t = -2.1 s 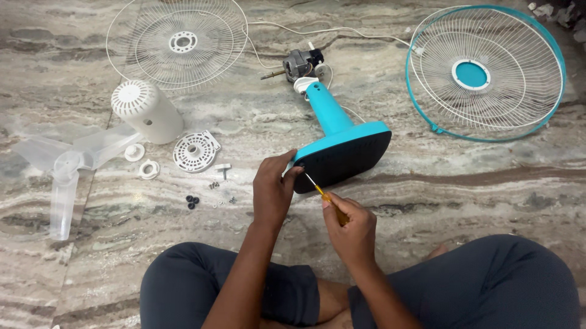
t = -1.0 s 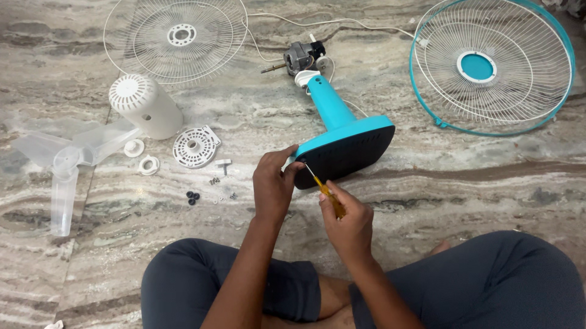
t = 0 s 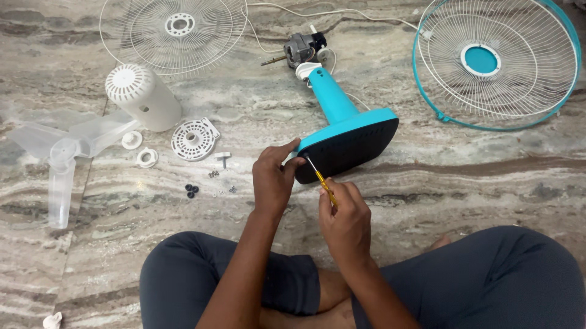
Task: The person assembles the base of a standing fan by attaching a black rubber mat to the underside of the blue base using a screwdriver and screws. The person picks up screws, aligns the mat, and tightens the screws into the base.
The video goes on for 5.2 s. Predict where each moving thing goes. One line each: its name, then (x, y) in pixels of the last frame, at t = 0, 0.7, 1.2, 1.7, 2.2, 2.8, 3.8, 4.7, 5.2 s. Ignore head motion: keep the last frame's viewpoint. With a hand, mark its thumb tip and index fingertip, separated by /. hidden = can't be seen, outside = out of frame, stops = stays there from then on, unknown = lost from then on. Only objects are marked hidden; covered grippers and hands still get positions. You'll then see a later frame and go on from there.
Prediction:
right hand: (324, 192)/(328, 181) (328, 184)/(316, 190) (320, 190)/(324, 176) (319, 192)/(323, 177) (317, 192)/(322, 178) (318, 190)/(321, 176) (318, 189)/(321, 180) (332, 178)/(317, 184) (314, 187)/(315, 181)

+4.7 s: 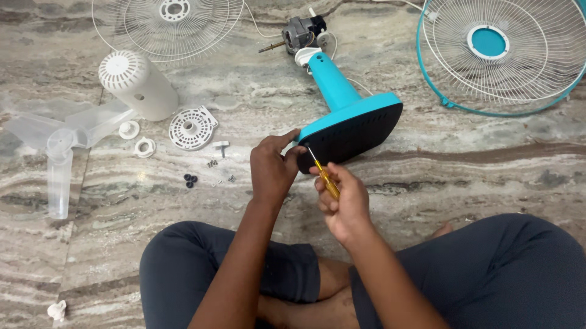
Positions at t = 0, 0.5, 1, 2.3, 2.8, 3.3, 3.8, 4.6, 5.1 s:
right hand: (333, 168)/(318, 174) (314, 177)/(315, 171) (325, 168)/(314, 174) (317, 171)/(321, 176) (319, 176)/(319, 179) (323, 170)/(320, 175) (321, 169)/(315, 179) (323, 170)/(316, 175) (313, 173)/(318, 174)

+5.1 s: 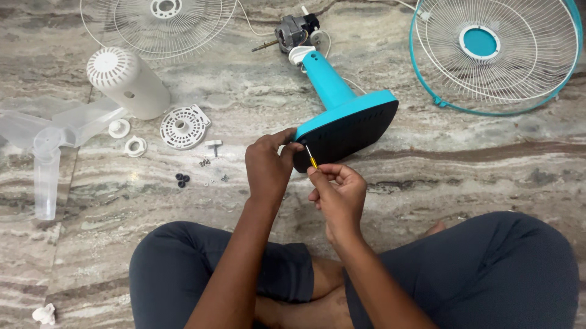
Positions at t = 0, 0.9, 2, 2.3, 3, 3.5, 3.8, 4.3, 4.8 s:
yellow-handled screwdriver: (315, 165) (316, 168) (322, 142) (330, 157) (290, 201) stops
left hand: (298, 143)/(295, 128) (299, 150)/(295, 127) (300, 150)/(297, 124) (302, 154)/(293, 127) (218, 172)/(216, 166) (214, 175)/(214, 170) (221, 175)/(215, 171) stops
right hand: (311, 170)/(317, 171) (323, 164)/(314, 171) (306, 142)/(317, 141) (311, 162)/(319, 166) (284, 208)/(288, 204) stops

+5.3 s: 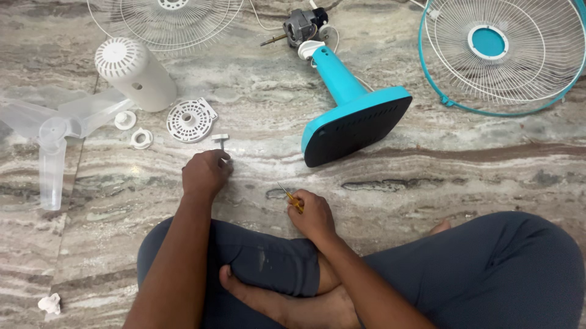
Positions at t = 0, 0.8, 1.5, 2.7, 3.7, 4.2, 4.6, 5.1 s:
yellow-handled screwdriver: (293, 199) (293, 201) (303, 184) (308, 185) (301, 188) (301, 187) (301, 188) (305, 182)
left hand: (229, 166)/(227, 159) (234, 166)/(231, 164) (289, 191)/(286, 180) (217, 179)/(214, 173) (189, 162)/(184, 163) (191, 171)/(191, 164) (193, 161)/(190, 159) (251, 167)/(249, 159)
right hand: (289, 208)/(293, 204) (289, 208)/(292, 202) (296, 191)/(291, 188) (297, 187)/(295, 192) (292, 194)/(297, 192) (291, 192)/(296, 190) (293, 193)/(297, 191) (308, 185)/(306, 180)

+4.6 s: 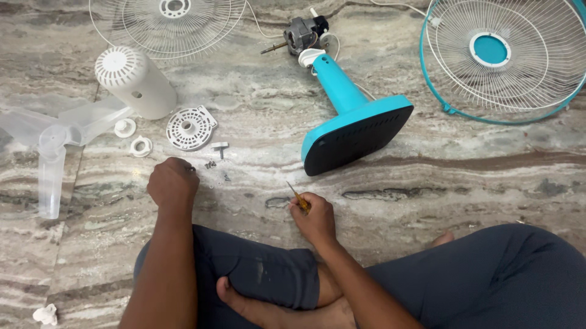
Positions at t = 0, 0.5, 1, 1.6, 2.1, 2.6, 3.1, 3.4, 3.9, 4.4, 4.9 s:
yellow-handled screwdriver: (299, 199) (304, 194) (342, 170) (390, 165) (400, 155) (363, 185) (345, 193) (357, 180) (366, 171) (366, 163) (366, 163)
small black rubber foot: hidden (250, 172) (324, 171) (347, 166) (373, 161) (346, 180) (339, 180) (339, 181) (348, 176) (347, 170) (346, 169)
left hand: (190, 171)/(188, 170) (250, 178)/(247, 170) (324, 178)/(319, 168) (363, 171)/(365, 160) (371, 165)/(372, 160) (343, 180)/(339, 175) (336, 181)/(334, 178) (337, 183)/(334, 180) (347, 178)/(347, 174) (344, 174)/(341, 163) (345, 172)/(340, 168)
right hand: (291, 204)/(295, 202) (307, 197)/(305, 191) (330, 174)/(328, 170) (370, 173)/(368, 174) (379, 166)/(379, 163) (359, 196)/(363, 187) (347, 202)/(347, 193) (357, 190)/(356, 189) (350, 182)/(353, 176) (351, 175)/(353, 170) (349, 173)/(351, 169)

